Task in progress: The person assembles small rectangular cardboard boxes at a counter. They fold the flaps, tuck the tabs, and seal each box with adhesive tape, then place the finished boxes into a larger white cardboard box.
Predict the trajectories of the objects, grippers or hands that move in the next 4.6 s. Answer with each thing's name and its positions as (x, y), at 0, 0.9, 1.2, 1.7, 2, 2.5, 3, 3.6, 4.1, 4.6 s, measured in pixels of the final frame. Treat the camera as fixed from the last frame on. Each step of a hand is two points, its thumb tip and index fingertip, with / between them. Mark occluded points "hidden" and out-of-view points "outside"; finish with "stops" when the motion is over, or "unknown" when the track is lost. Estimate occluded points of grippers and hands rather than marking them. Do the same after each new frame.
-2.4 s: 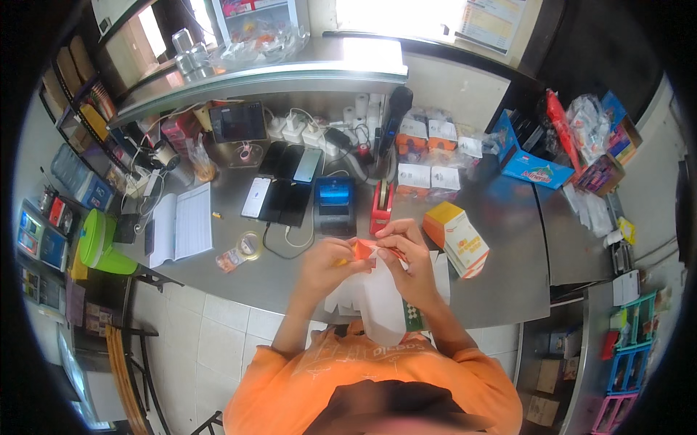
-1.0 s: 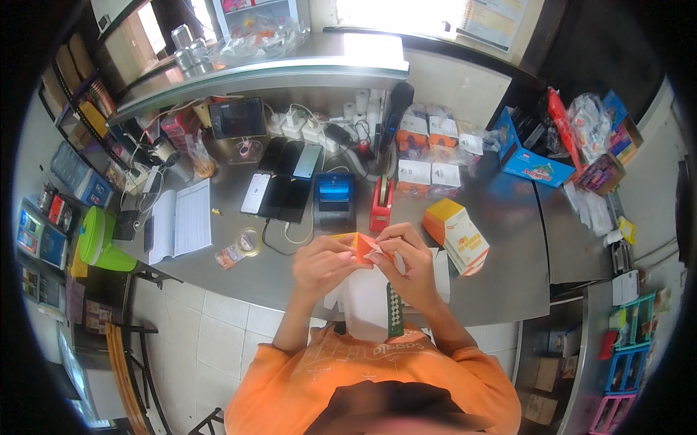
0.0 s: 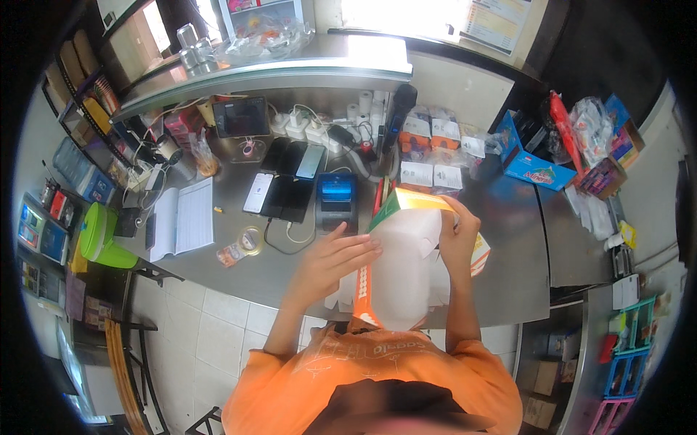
orange, yellow and white carton: (401, 259) (358, 256) (428, 226) (466, 223) (474, 232) (461, 233) (446, 223) (434, 219) stops
orange, yellow and white carton: (433, 283) (433, 283) (433, 283) (433, 283) (433, 283) (433, 283) (433, 283) (433, 283) (391, 263) (370, 275)
left hand: (362, 266)/(375, 259) (332, 249)/(342, 244) (375, 226)/(385, 208) (454, 223)/(455, 195) (462, 239)/(467, 215) (456, 244)/(469, 225) (437, 238)/(444, 212) (364, 246)/(372, 237) (341, 268)/(338, 252) (349, 266)/(345, 251)
right hand: (436, 211)/(436, 199) (386, 257)/(380, 229) (452, 239)/(452, 229) (467, 247)/(485, 245) (471, 263)/(483, 263) (461, 263)/(477, 249) (445, 252)/(453, 235) (453, 251)/(452, 232) (371, 268)/(367, 257) (375, 254)/(373, 249)

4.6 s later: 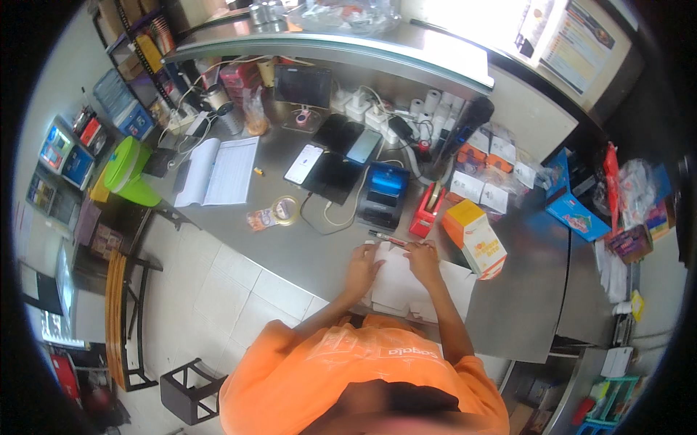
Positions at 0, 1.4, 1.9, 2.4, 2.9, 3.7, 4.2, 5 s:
orange, yellow and white carton: (414, 283) (413, 283) (411, 286) (442, 294) (422, 275) (411, 270) (425, 251) (441, 255)
left hand: (378, 260)/(378, 244) (414, 267)/(406, 257) (416, 265)/(407, 257) (424, 269)/(420, 246) (429, 273)/(430, 243) (412, 231)/(409, 210) (403, 243)/(403, 236) (419, 268)/(423, 249)
right hand: (407, 255)/(406, 250) (420, 260)/(420, 255) (422, 260)/(422, 257) (431, 268)/(433, 265) (436, 268)/(440, 266) (452, 258)/(447, 254) (439, 245)/(437, 244) (433, 257)/(439, 244)

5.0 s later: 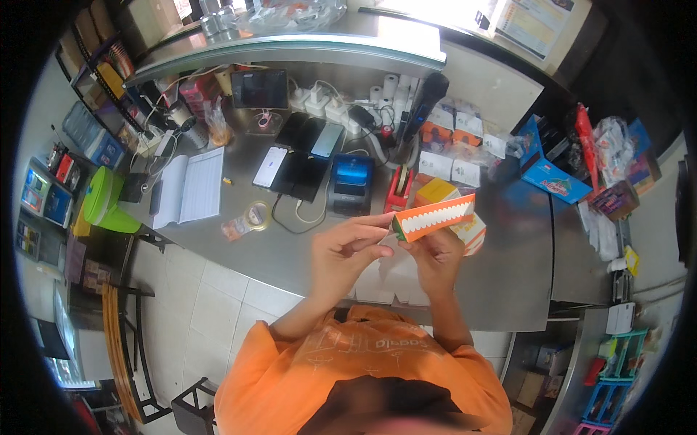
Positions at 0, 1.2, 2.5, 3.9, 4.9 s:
orange, yellow and white carton: (412, 237) (374, 236) (321, 256) (395, 237) (439, 233)
left hand: (387, 253)/(388, 233) (360, 254)/(358, 200) (316, 227)/(342, 217) (339, 208)/(330, 191) (375, 243)/(375, 230)
right hand: (401, 241)/(405, 227) (362, 249)/(362, 243) (383, 236)/(385, 228) (409, 225)/(419, 203) (389, 238)/(404, 215)

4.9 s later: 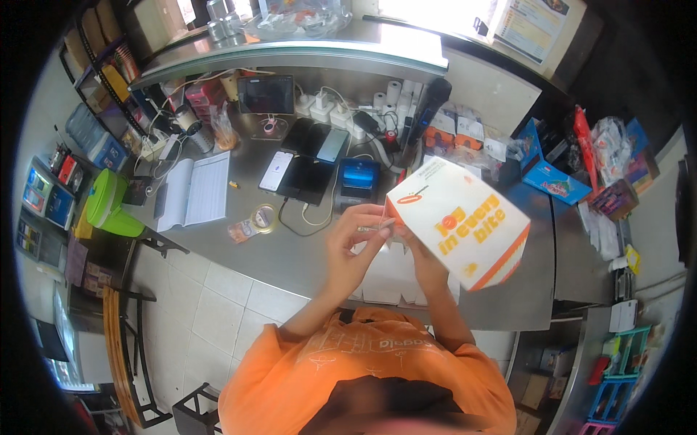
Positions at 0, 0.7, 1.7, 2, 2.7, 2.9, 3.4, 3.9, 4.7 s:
orange, yellow and white carton: (446, 223) (434, 245) (403, 202) (392, 195) (420, 231) (421, 235) (383, 236) (395, 266) (388, 267)
left hand: (386, 232)/(386, 220) (401, 218)/(389, 207) (339, 200)/(337, 184) (383, 231)/(389, 214) (394, 235)/(390, 221) (384, 228)/(384, 225) (339, 203)/(331, 200) (381, 242)/(378, 239) (386, 243)/(368, 194)
right hand: (398, 229)/(412, 207) (396, 233)/(405, 213) (442, 201)/(442, 204) (420, 214)/(418, 210) (392, 231)/(397, 214) (397, 229)/(400, 214) (418, 223)/(431, 217) (402, 224)/(405, 220) (388, 255)/(384, 240)

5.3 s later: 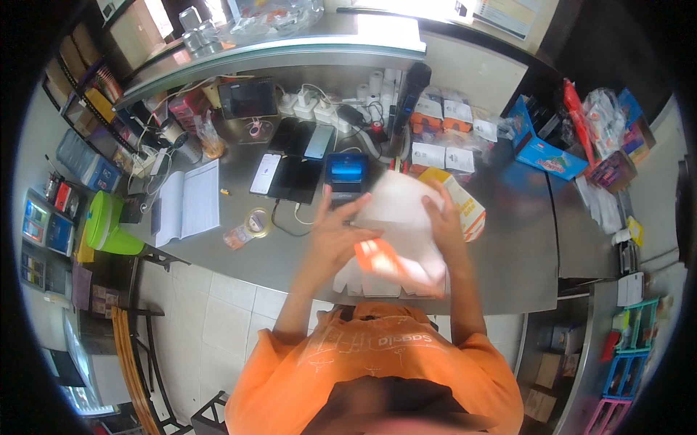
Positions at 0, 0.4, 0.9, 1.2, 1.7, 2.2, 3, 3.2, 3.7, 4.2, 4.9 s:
orange, yellow and white carton: (401, 233) (389, 221) (414, 201) (458, 184) (459, 205) (448, 208) (451, 199) stops
orange, yellow and white carton: (381, 283) (381, 283) (381, 283) (381, 283) (381, 283) (381, 283) (381, 283) (399, 268) (399, 262) (391, 258) (405, 258)
left hand: (367, 240)/(376, 230) (360, 240)/(363, 229) (386, 190)/(389, 182) (447, 164)/(443, 134) (443, 208)/(448, 184) (442, 214)/(452, 192) (347, 254)/(343, 243) (357, 262)/(350, 248) (370, 242)/(378, 230) (377, 240)/(366, 223) (380, 238)/(371, 215)
right hand: (429, 193)/(429, 178) (395, 242)/(391, 231) (434, 215)/(430, 194) (470, 204)/(476, 194) (467, 229)/(476, 221) (453, 256)/(460, 227) (382, 242)/(380, 233) (379, 241)/(377, 235) (389, 223)/(389, 215) (385, 229)/(383, 224) (388, 237)/(388, 231)

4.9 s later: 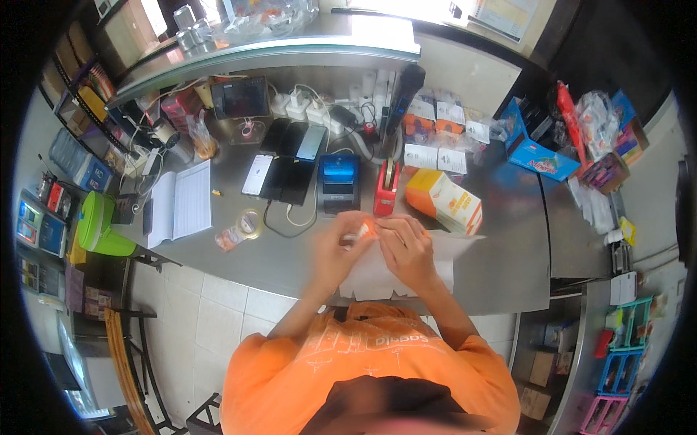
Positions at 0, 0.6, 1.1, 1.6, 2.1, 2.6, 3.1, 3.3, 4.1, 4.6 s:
orange, yellow and white carton: (397, 259) (388, 259) (378, 236) (389, 256) (406, 232) (408, 241) (404, 231) (370, 241) (371, 193) (330, 261)
left hand: (373, 239)/(364, 216) (377, 244)/(378, 234) (349, 218)/(340, 204) (379, 238)/(380, 235) (383, 238)/(384, 229) (384, 244)/(376, 236) (397, 252)/(389, 229) (391, 241)/(369, 194) (294, 212)/(281, 212) (378, 249)/(364, 225)
right hand: (381, 238)/(380, 233) (380, 238)/(378, 226) (419, 214)/(428, 209) (412, 221)/(411, 221) (397, 238)/(399, 226) (398, 241)/(405, 225) (397, 236)/(398, 222) (385, 252)/(382, 247) (400, 229)/(404, 218) (399, 228)/(395, 213)

